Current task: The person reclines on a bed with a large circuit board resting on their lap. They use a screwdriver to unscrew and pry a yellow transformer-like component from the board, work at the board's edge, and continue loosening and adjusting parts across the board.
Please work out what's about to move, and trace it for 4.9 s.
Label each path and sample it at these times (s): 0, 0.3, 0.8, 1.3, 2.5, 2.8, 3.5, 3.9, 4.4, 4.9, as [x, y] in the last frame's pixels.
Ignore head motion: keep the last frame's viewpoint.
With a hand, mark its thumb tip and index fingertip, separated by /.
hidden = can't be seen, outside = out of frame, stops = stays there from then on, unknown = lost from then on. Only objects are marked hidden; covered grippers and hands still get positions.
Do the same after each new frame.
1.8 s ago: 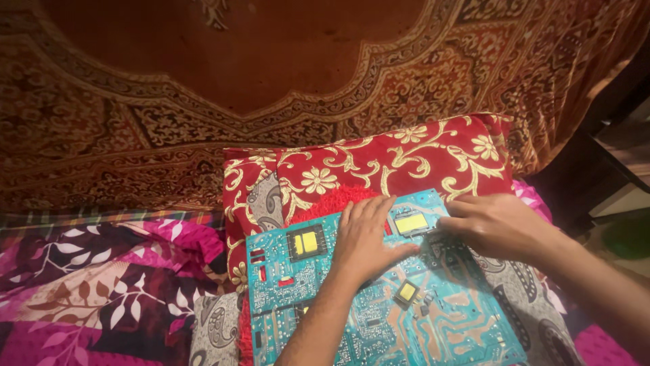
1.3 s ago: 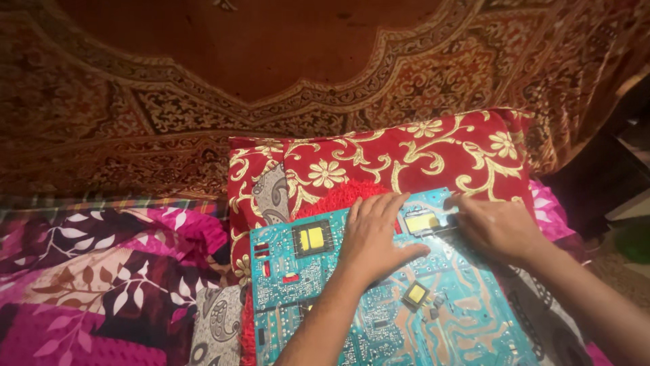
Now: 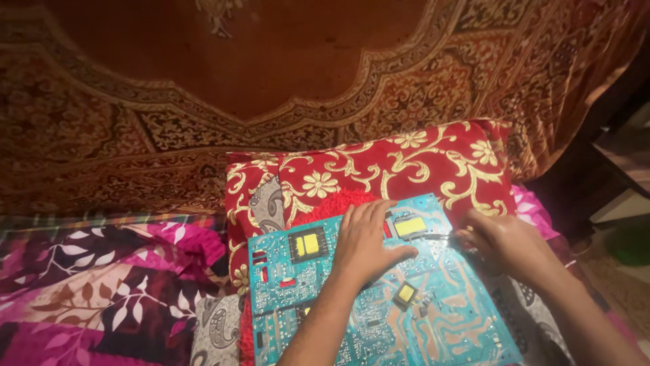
small dark-handled screwdriver: [453, 237] [456, 236] [447, 228] [444, 229] [449, 236] [442, 239] [444, 240] [442, 241] [434, 245] [441, 245]
left hand: [415, 253]/[392, 200] [415, 253]/[392, 200] [413, 252]/[390, 199] [413, 252]/[391, 199] [422, 262]/[400, 208] [421, 261]/[399, 206] [421, 262]/[399, 207] [421, 262]/[399, 206] [423, 262]/[401, 209] [422, 257]/[426, 245]
right hand: [458, 238]/[467, 226] [461, 246]/[459, 230] [444, 238]/[437, 225] [447, 240]/[439, 227] [467, 239]/[451, 232] [460, 241]/[444, 236] [468, 247]/[451, 239] [462, 245]/[448, 241] [457, 253]/[432, 243] [457, 251]/[444, 242]

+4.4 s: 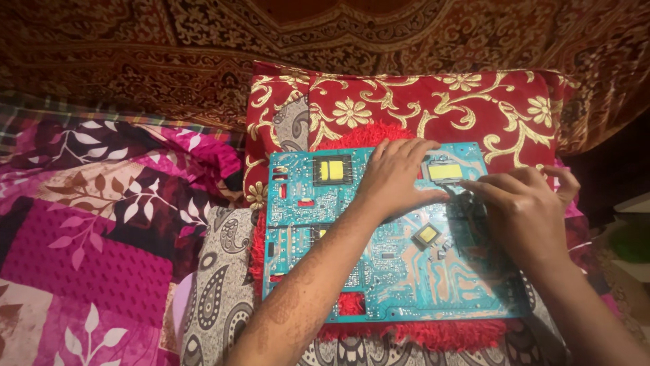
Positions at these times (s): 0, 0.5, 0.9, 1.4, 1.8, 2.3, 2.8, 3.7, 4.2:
left hand: [446, 200]/[437, 143] [447, 194]/[452, 184] [442, 190]/[446, 182] [442, 190]/[442, 183] [441, 188]/[443, 177] [428, 179]/[441, 146] [427, 184]/[442, 145] [425, 182]/[439, 143] [440, 187]/[442, 177]
right hand: [484, 196]/[462, 182] [485, 194]/[474, 183] [486, 194]/[480, 186] [472, 160]/[481, 150] [473, 155]/[483, 151] [464, 156]/[476, 133] [470, 158]/[470, 143] [477, 186]/[472, 182] [464, 202]/[458, 188]

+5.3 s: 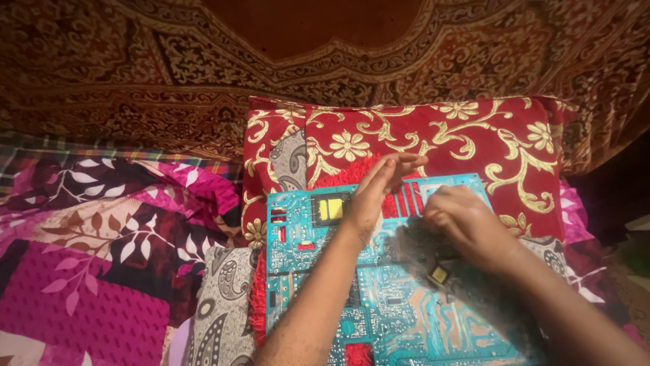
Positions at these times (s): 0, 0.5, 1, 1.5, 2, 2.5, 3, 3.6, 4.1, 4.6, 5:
small dark-handled screwdriver: hidden [462, 224] [515, 191] [488, 178] [470, 186] [476, 193] [490, 184] [479, 199] [471, 191] [478, 186] [483, 183]
left hand: [389, 159]/[415, 157] [406, 167]/[427, 168] [434, 207]/[438, 179] [428, 206]/[435, 178] [424, 201]/[432, 176] [422, 206]/[429, 173] [412, 199]/[416, 169] [419, 203]/[421, 175] stops
right hand: [433, 218]/[435, 221] [486, 227]/[471, 236] [555, 175]/[527, 185] [489, 160]/[487, 170] [474, 173]/[471, 186] [488, 171]/[483, 185] [501, 167]/[480, 185] [490, 188]/[485, 193] [472, 182]/[474, 180] [483, 154]/[484, 141] [501, 190]/[490, 186]

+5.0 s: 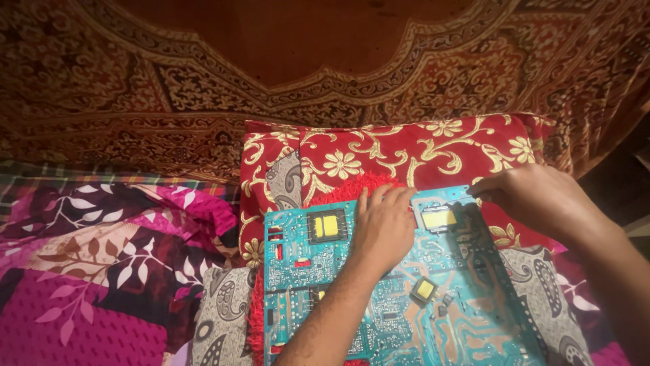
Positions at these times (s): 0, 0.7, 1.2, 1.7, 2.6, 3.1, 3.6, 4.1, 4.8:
small dark-handled screwdriver: [470, 193] [462, 199] [439, 204] [446, 198] [459, 204] [470, 207] [443, 197] [472, 202] [460, 204]
left hand: [411, 214]/[412, 188] [411, 215]/[412, 188] [410, 217]/[412, 189] [412, 217]/[413, 189] [415, 217]/[417, 187] [419, 220]/[423, 190] [425, 224]/[421, 193] [425, 227]/[422, 195] [419, 224]/[422, 195]
right hand: [487, 200]/[477, 196] [475, 197]/[460, 192] [455, 207]/[438, 200] [449, 198]/[460, 197] [491, 217]/[466, 205] [477, 207]/[477, 203] [453, 186]/[448, 184] [487, 188]/[486, 186] [467, 196]/[469, 191]

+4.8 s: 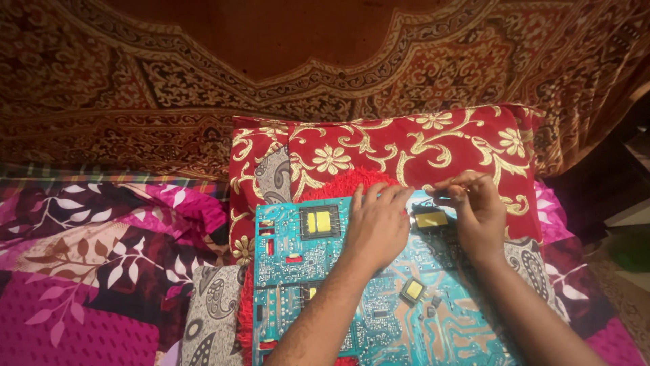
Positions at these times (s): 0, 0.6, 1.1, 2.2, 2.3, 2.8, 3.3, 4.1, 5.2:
small dark-handled screwdriver: [447, 195] [470, 187] [470, 198] [448, 198] [443, 204] [446, 199] [453, 206] [457, 200] [492, 199]
right hand: [454, 186]/[455, 182] [479, 179]/[472, 165] [474, 206]/[467, 194] [457, 195]/[445, 193] [462, 208]/[455, 203] [465, 202]/[447, 196] [472, 212]/[449, 200] [461, 181]/[456, 171] [493, 209]/[494, 198]

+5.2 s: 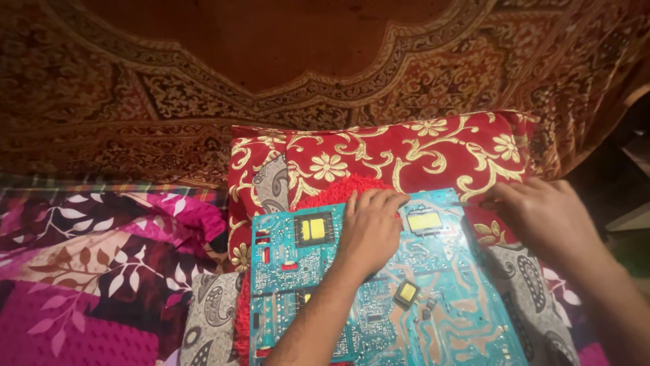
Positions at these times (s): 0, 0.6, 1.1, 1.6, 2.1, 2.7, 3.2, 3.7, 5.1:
small dark-handled screwdriver: [485, 202] [441, 210] [448, 208] [454, 206] [444, 207] [431, 207] [442, 206] [444, 210] [435, 181]
right hand: [487, 213]/[488, 201] [458, 203]/[465, 207] [439, 192]/[451, 199] [464, 201]/[462, 199] [427, 210]/[435, 214] [437, 213]/[444, 211] [442, 199]/[445, 195] [464, 181]/[452, 197] [429, 180]/[431, 171]

